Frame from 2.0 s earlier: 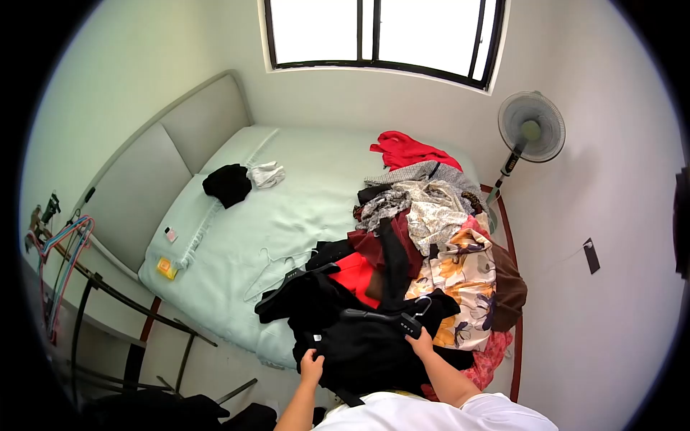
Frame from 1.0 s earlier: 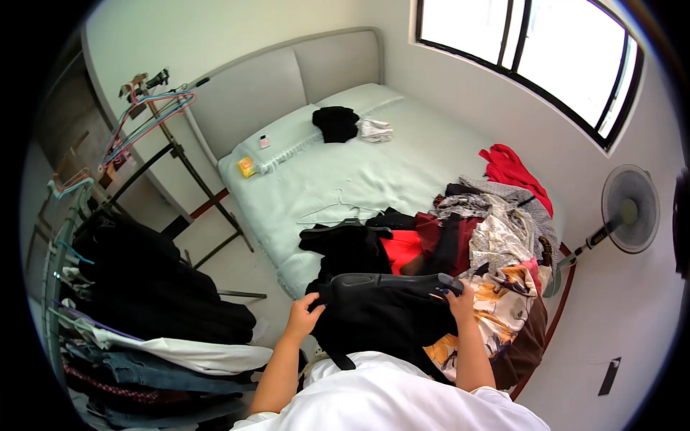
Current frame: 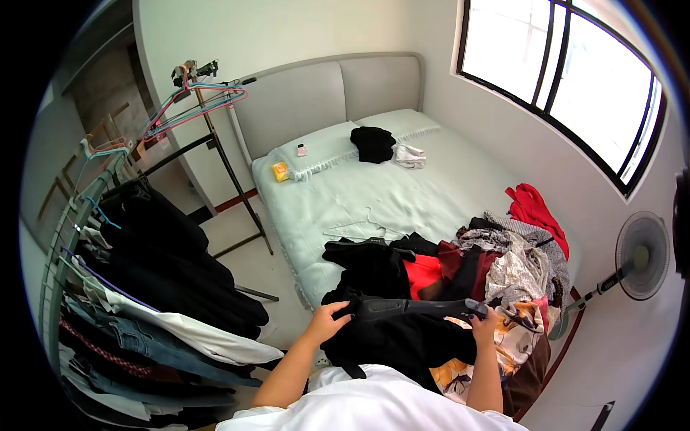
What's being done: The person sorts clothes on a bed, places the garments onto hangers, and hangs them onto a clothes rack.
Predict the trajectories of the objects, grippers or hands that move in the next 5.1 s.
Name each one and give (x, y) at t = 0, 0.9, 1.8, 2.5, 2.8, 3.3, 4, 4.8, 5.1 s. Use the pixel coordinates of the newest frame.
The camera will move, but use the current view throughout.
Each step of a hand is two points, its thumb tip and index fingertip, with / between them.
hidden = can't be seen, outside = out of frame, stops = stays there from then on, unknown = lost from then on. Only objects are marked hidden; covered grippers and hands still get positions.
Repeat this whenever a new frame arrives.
black plastic hanger with metal hook: (464, 308) (466, 300) (458, 297) (438, 295) (442, 304) (465, 305) (461, 303) (488, 346) (473, 342)
black long-sleeved top: (394, 339) (394, 339) (394, 339) (394, 339) (394, 339) (395, 335) (384, 334) (449, 309) (418, 309)
left hand: (350, 317)/(349, 303) (342, 315)/(342, 308) (343, 316)/(343, 304) (368, 328)/(357, 310) (375, 328)/(360, 315) (362, 337)/(364, 320) (352, 299)/(345, 296) (468, 269)/(466, 275) (403, 310)/(406, 305)
right hand: (469, 315)/(474, 308) (471, 308)/(479, 303) (461, 305)/(466, 297) (450, 296)/(460, 287) (401, 327)/(410, 311) (408, 314)/(417, 297) (410, 311)/(417, 297) (479, 324)/(487, 318) (462, 318)/(474, 308)

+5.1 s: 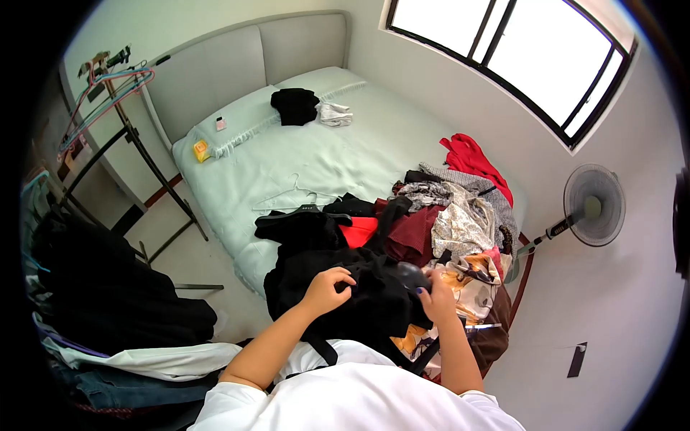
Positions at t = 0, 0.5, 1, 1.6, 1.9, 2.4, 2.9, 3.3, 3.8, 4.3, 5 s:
black plastic hanger with metal hook: (433, 312) (415, 300) (405, 305) (399, 297) (402, 304) (393, 251) (393, 262) (363, 264) (342, 251) (358, 259) (353, 270)
black long-sleeved top: (367, 296) (305, 289) (296, 266) (318, 268) (321, 272) (318, 290) (323, 292) (318, 294) (320, 293) (328, 294) (327, 294)
left hand: (349, 289)/(351, 284) (319, 288)/(322, 276) (329, 305)/(341, 287) (333, 297)/(336, 273) (328, 299)/(331, 282) (321, 289)/(317, 271) (329, 290)/(324, 271) (329, 286)/(326, 272) (321, 278)/(318, 262) (317, 286)/(320, 269) (320, 295)/(327, 272)
right hand: (417, 289)/(427, 275) (350, 295)/(370, 282) (342, 308)/(354, 295) (346, 298)/(357, 289) (345, 299)/(347, 284) (427, 266)/(456, 247) (412, 265)/(426, 254) (388, 247)/(395, 233) (345, 282)/(350, 267) (380, 259)/(377, 255) (376, 268)/(376, 242)

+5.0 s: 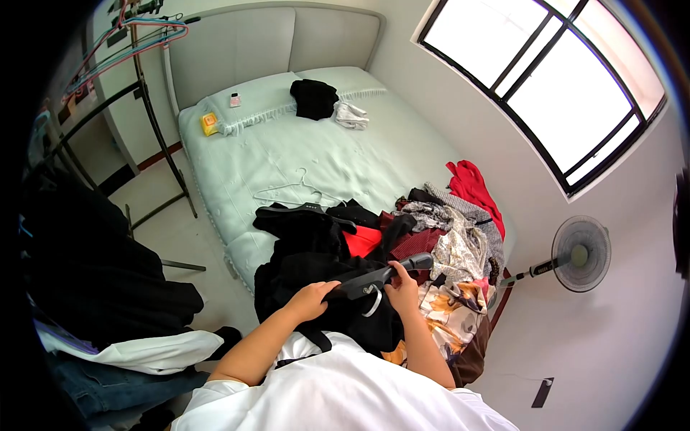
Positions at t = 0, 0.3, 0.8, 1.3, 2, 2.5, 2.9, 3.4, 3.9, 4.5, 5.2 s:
black plastic hanger with metal hook: (364, 284) (377, 279) (379, 283) (349, 289) (345, 290) (348, 296) (341, 294) (319, 264) (343, 264) (350, 252) (354, 252)
black long-sleeved top: (350, 310) (353, 310) (357, 310) (357, 316) (362, 317) (370, 316) (371, 316) (356, 300) (363, 317) (361, 307) (370, 308)
left hand: (327, 304)/(338, 282) (325, 299)/(327, 276) (327, 291)/(329, 284) (346, 298)/(343, 277) (343, 299)/(347, 281) (348, 303)/(353, 286) (337, 305)/(345, 283) (248, 244)/(252, 229) (342, 278)/(341, 243) (348, 269)/(346, 233) (352, 268)/(350, 233)
right hand: (387, 285)/(392, 261) (403, 280)/(409, 265) (405, 292)/(408, 276) (384, 289)/(385, 274) (408, 280)/(426, 267) (429, 279)/(435, 267) (425, 275)/(432, 250) (410, 252)/(420, 227) (360, 275)/(363, 242) (377, 235)/(381, 218) (389, 244)/(390, 225)

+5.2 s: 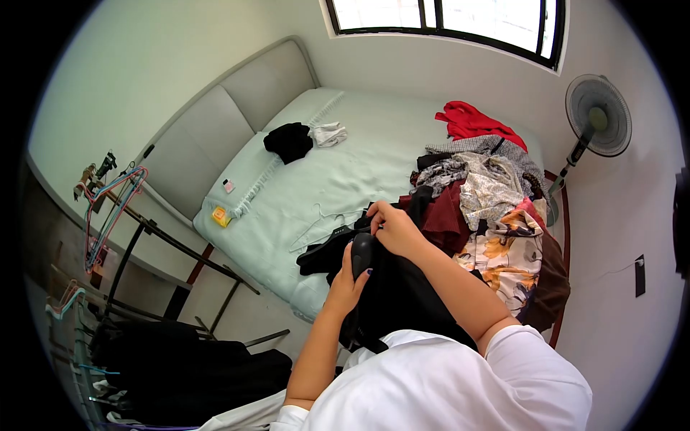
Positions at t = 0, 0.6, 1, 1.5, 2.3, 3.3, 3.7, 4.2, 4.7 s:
black plastic hanger with metal hook: (361, 256) (381, 259) (376, 253) (373, 255) hidden hidden (315, 266) (353, 267) (368, 257)
black long-sleeved top: (399, 296) (410, 298) (403, 294) (402, 291) (394, 272) (382, 309) (366, 296) (370, 307) (360, 308)
left hand: (368, 271)/(349, 243) (385, 274)/(368, 244) (381, 269)/(363, 240) (380, 267)/(363, 237) (364, 287)/(362, 272) (351, 308)/(338, 289) (316, 290)/(307, 280) (322, 308)/(308, 299) (319, 307)/(300, 297)
right hand: (382, 234)/(372, 218) (387, 224)/(382, 211) (389, 225)/(384, 211) (375, 219)/(369, 209) (349, 287)/(341, 278) (360, 274)/(348, 264) (380, 263)/(378, 246) (419, 265)/(416, 246) (393, 266)/(387, 244)

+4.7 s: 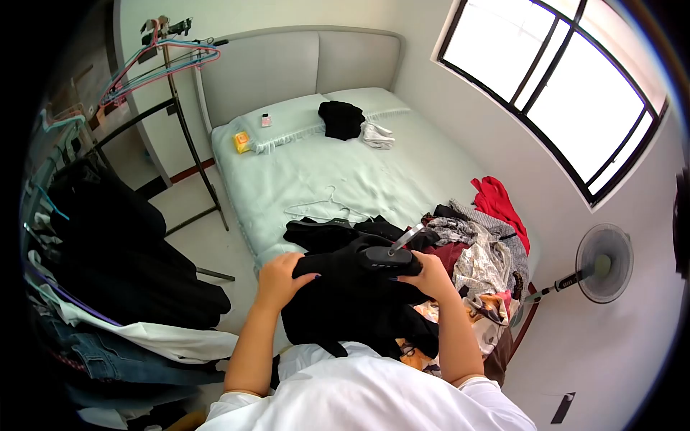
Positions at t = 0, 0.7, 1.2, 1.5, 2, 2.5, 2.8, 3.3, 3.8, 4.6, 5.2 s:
black plastic hanger with metal hook: (385, 259) (424, 248) (433, 209) (406, 190) (366, 248) (361, 259) (362, 279) (362, 290) (362, 277) (230, 210) (263, 225)
black long-sleeved top: (350, 298) (350, 271) (303, 231) (299, 227) (315, 259) (318, 270) (319, 282) (319, 285) (325, 281) (292, 216) (222, 240)
left hand: (315, 276)/(302, 258) (278, 260)/(256, 239) (212, 211)/(200, 213) (210, 218)/(196, 220) (290, 271)/(280, 230) (288, 266)/(289, 250) (289, 279)/(297, 257) (293, 286)/(301, 266) (288, 281)/(291, 264) (197, 252)/(181, 231) (191, 260)/(180, 247)
right hand: (398, 279)/(403, 258) (418, 271)/(424, 251) (428, 232)/(437, 213) (413, 219)/(424, 202) (382, 252)/(388, 232) (381, 260)/(384, 238) (382, 267)/(380, 261) (383, 271)/(380, 265) (404, 258)/(398, 247) (381, 242)/(387, 211) (359, 244)/(372, 214)

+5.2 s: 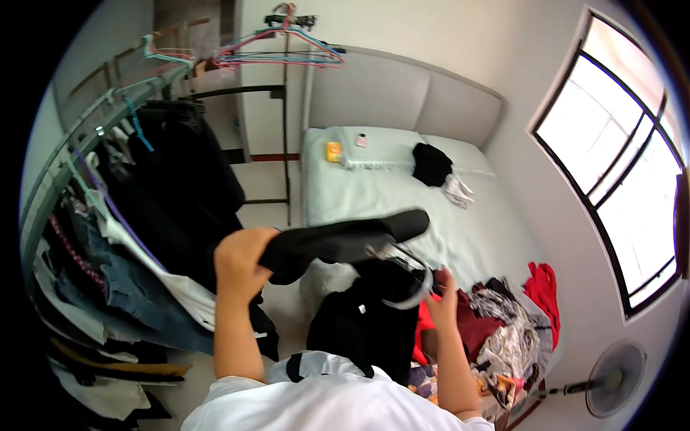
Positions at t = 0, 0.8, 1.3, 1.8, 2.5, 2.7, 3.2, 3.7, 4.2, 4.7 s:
black plastic hanger with metal hook: (361, 248) (335, 327) (208, 389) (149, 391) (106, 354) (107, 312) (77, 259) (76, 260) (70, 262) (76, 258)
black long-sleeved top: (318, 246) (302, 356) (255, 396) (198, 399) (138, 380) (142, 357) (105, 327) (104, 326) (98, 332) (104, 328)
left hand: (278, 250)/(275, 235) (239, 385)/(228, 361) (178, 407)/(143, 369) (127, 394)/(122, 378) (83, 351)/(76, 328) (65, 316)/(53, 300) (70, 276)/(66, 266) (71, 275)/(66, 262) (53, 266)/(54, 257) (59, 265)/(62, 257)
right hand: (422, 291)/(443, 269) (411, 336)/(414, 311) (340, 379)/(332, 351) (253, 386)/(242, 358) (191, 380)/(187, 353) (173, 371)/(172, 345) (121, 337)/(126, 313) (123, 338)/(121, 323) (132, 334)/(129, 334) (136, 345)/(133, 325)

